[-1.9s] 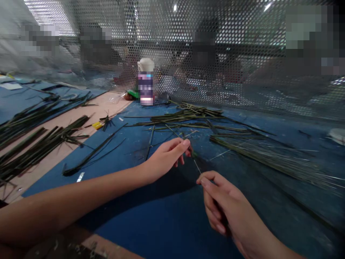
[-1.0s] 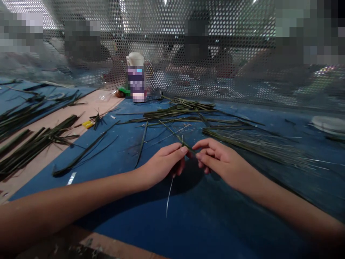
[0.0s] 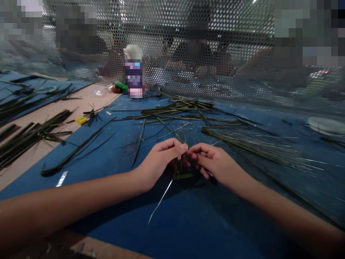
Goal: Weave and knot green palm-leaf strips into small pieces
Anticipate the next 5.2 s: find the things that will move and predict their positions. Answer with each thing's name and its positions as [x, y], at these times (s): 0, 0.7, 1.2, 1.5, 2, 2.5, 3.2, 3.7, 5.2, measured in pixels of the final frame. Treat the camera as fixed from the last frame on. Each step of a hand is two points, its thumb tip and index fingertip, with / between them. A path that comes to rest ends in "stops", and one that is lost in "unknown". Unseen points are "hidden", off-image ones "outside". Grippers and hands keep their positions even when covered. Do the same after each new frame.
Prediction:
green palm-leaf weaving with thin pale rib: [185, 153] [188, 150] [195, 157] [197, 158] [195, 161] [197, 158] [196, 152] [177, 139] [184, 145]
left hand: [189, 147]/[185, 156] [189, 144]/[187, 154] [197, 157]/[191, 166] [198, 160]/[191, 170] [197, 163]/[188, 171] [196, 159]/[186, 168] [197, 155]/[192, 160] [177, 128]/[178, 130] [190, 145]/[184, 150]
right hand: [190, 154]/[188, 157] [194, 155]/[192, 159] [194, 156]/[197, 163] [197, 161]/[196, 167] [197, 163]/[200, 177] [195, 162]/[201, 173] [204, 144]/[199, 152] [179, 178]/[171, 178] [191, 159]/[191, 165]

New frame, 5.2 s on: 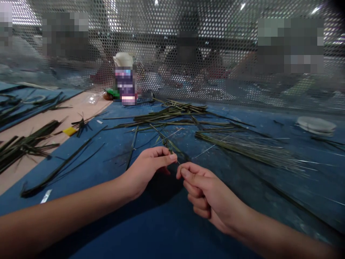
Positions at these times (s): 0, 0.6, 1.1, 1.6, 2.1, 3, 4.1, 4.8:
green palm-leaf weaving with thin pale rib: [174, 155] [171, 152] [179, 166] [183, 159] [183, 163] [183, 158] [185, 162] [184, 165]
left hand: [180, 156]/[174, 161] [176, 148]/[179, 156] [177, 160]/[171, 182] [178, 156]/[182, 167] [179, 158]/[180, 165] [180, 160]/[183, 159] [181, 170]/[182, 170] [182, 167]/[180, 172]
right hand: [181, 171]/[181, 178] [178, 173]/[178, 183] [185, 169]/[176, 156] [191, 164]/[190, 168] [186, 174]/[189, 179] [185, 161]/[183, 169] [187, 160]/[187, 173] [185, 167]/[185, 174]

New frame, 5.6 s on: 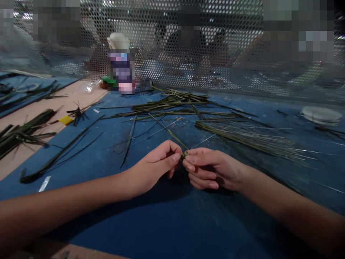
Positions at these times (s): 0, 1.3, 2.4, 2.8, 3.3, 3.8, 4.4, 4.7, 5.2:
green palm-leaf weaving with thin pale rib: [184, 155] [190, 171] [182, 153] [181, 149] [183, 154] [182, 148] [179, 151] [179, 156] [184, 146]
left hand: [183, 155]/[179, 160] [185, 173]/[193, 171] [180, 152]/[180, 155] [179, 147]/[177, 152] [190, 159]/[184, 159] [182, 148]/[178, 151] [173, 154]/[177, 149] [180, 164]/[185, 151] [179, 151]/[179, 156]
right hand: [186, 163]/[193, 171] [191, 175]/[197, 184] [180, 162]/[187, 171] [183, 161]/[192, 169] [185, 167]/[192, 174] [186, 163]/[194, 172] [186, 158]/[186, 163] [181, 159]/[180, 162] [191, 146]/[191, 151]

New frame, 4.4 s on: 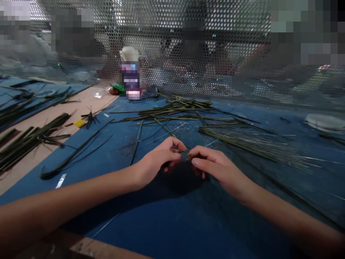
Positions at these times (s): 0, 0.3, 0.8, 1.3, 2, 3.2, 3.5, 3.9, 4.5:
left hand: [179, 156]/[183, 151] [186, 165]/[190, 153] [184, 154]/[184, 158] [182, 157]/[185, 154] [183, 153]/[184, 158] [181, 155]/[183, 159] [181, 155]/[183, 159] [181, 156]/[183, 159] [181, 159]/[184, 162]
right hand: [191, 160]/[190, 165] [186, 161]/[186, 164] [196, 150]/[195, 154] [192, 155]/[191, 159] [189, 154]/[189, 158] [194, 155]/[189, 154] [194, 156]/[187, 153] [193, 156]/[192, 156] [192, 159]/[190, 159]

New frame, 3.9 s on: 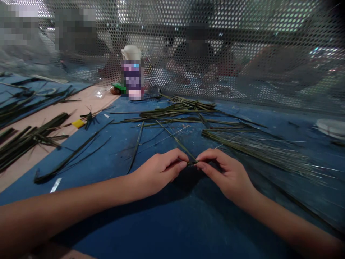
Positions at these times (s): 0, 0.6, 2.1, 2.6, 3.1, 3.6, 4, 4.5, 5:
green palm-leaf weaving with thin pale rib: [192, 163] [191, 166] [191, 156] [190, 155] [190, 157] [190, 159] [189, 158] [189, 159] [191, 160]
left hand: [184, 164]/[186, 167] [184, 168]/[186, 170] [179, 161]/[184, 159] [179, 160]/[184, 158] [179, 163]/[184, 160] [181, 165]/[182, 162] [180, 165]/[182, 157] [181, 164]/[181, 160] [182, 167]/[182, 164]
right hand: [197, 165]/[196, 164] [196, 168]/[193, 168] [204, 157]/[202, 158] [203, 157]/[202, 156] [204, 158]/[201, 156] [203, 157]/[200, 157] stops

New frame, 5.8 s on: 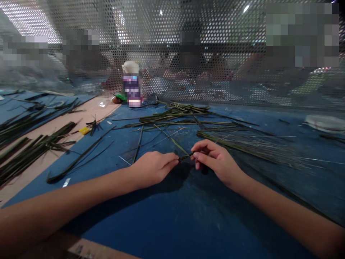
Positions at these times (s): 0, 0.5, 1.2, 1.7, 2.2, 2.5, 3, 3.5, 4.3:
left hand: [177, 162]/[177, 163] [176, 162]/[177, 166] [176, 158]/[176, 165] [176, 162]/[175, 171] [176, 158]/[176, 168] [177, 160]/[175, 170] [176, 159]/[176, 169] stops
right hand: [195, 155]/[193, 152] [194, 159]/[191, 156] [193, 156]/[192, 153] [192, 159]/[191, 157] [193, 156]/[193, 154] [193, 157]/[193, 154] [192, 158]/[191, 155] [190, 157]/[188, 155] [193, 154]/[192, 160]

